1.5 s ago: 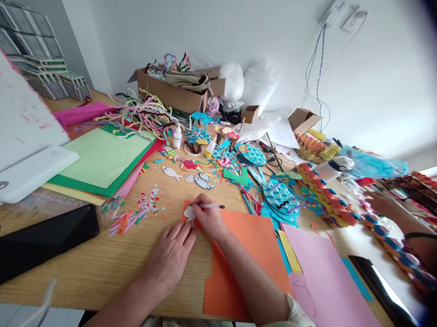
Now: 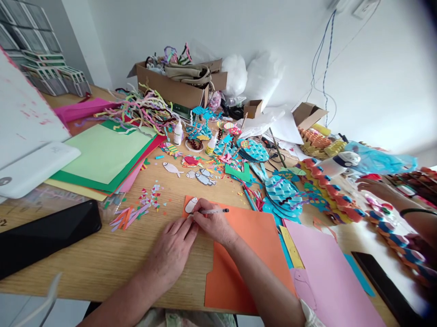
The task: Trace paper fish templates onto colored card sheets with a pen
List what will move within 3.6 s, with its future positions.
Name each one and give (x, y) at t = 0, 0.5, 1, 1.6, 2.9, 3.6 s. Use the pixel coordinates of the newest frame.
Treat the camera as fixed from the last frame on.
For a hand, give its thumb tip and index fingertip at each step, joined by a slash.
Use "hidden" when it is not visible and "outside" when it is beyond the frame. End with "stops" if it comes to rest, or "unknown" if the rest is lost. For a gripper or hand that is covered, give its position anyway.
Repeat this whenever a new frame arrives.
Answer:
black-capped pen: (210, 212) (227, 210) (224, 233) (232, 255) (227, 260) (230, 261)
pale pink paper fish template: (191, 205) (193, 208) (196, 208) hidden (181, 177) (181, 179)
left hand: (188, 237)/(198, 224) (188, 236)/(197, 226) (188, 221)/(199, 208) (186, 212)/(199, 207) (177, 179)/(179, 169) (195, 197)/(191, 194)
right hand: (198, 214)/(194, 216) (208, 205)/(204, 206) (215, 222)/(211, 213) (226, 238)/(219, 228) (224, 243)/(219, 232) (228, 243)/(220, 232)

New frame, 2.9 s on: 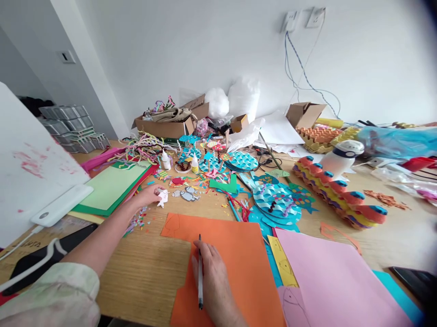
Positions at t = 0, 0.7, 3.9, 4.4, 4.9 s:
black-capped pen: (200, 274) (201, 274) hidden (211, 270) (196, 245)
blue-gray paper fish template: (190, 190) (190, 190) (190, 180) (174, 189) (175, 232)
left hand: (161, 199)/(165, 191) (178, 214)/(176, 211) (193, 182)/(193, 180) (173, 191)/(178, 190) (171, 226)/(177, 222)

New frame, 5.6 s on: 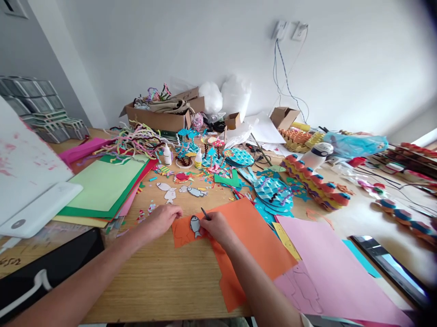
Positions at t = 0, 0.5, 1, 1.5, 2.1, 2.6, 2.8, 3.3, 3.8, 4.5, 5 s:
black-capped pen: (208, 218) (204, 215) (202, 215) (202, 214) (203, 217) (203, 217) (203, 217) (212, 203) (218, 215) (210, 229) (212, 215)
left hand: (175, 214)/(181, 219) (183, 233)/(197, 233) (188, 234)/(196, 231) (187, 235)/(197, 229) (186, 235)/(198, 230) (171, 224)/(189, 223) (188, 231)/(197, 227) (190, 235)/(196, 229) (189, 236)/(198, 229) (191, 240)/(198, 231) (189, 242)/(197, 232)
right hand: (203, 224)/(200, 231) (200, 222)/(200, 225) (200, 221)/(202, 222) (201, 223)/(199, 221) (201, 229)/(200, 225) (200, 229)/(200, 225) (200, 229)/(200, 224) (213, 209)/(205, 195) (199, 210)/(199, 209) (196, 217)/(192, 218) (199, 218)/(197, 217)

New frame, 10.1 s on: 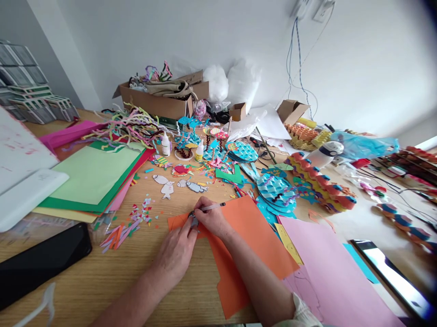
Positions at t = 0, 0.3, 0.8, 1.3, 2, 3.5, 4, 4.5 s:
black-capped pen: (210, 208) (210, 207) (210, 206) (210, 208) (210, 209) (218, 225) (216, 230) (220, 224)
right hand: (198, 212)/(197, 212) (198, 212)/(197, 212) (199, 212)/(198, 212) (200, 213)/(200, 213) (200, 213)/(200, 213) (208, 225)/(206, 225) (205, 227)/(203, 228) (208, 222)/(207, 224)

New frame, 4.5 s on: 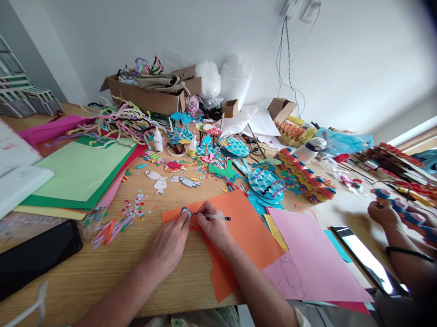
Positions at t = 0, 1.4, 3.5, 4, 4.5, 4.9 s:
black-capped pen: (212, 216) (211, 223) (213, 224) (210, 224) (211, 227) (213, 228)
left hand: (178, 229)/(190, 217) (178, 226)/(191, 219) (186, 223)/(192, 224) (187, 226)/(192, 223) (184, 227)/(191, 224) (181, 227)/(192, 225)
right hand: (201, 215)/(200, 217) (199, 221)/(198, 224) (200, 223)/(199, 225) (198, 224)/(196, 225) (201, 225)/(199, 228) (202, 227)/(200, 229)

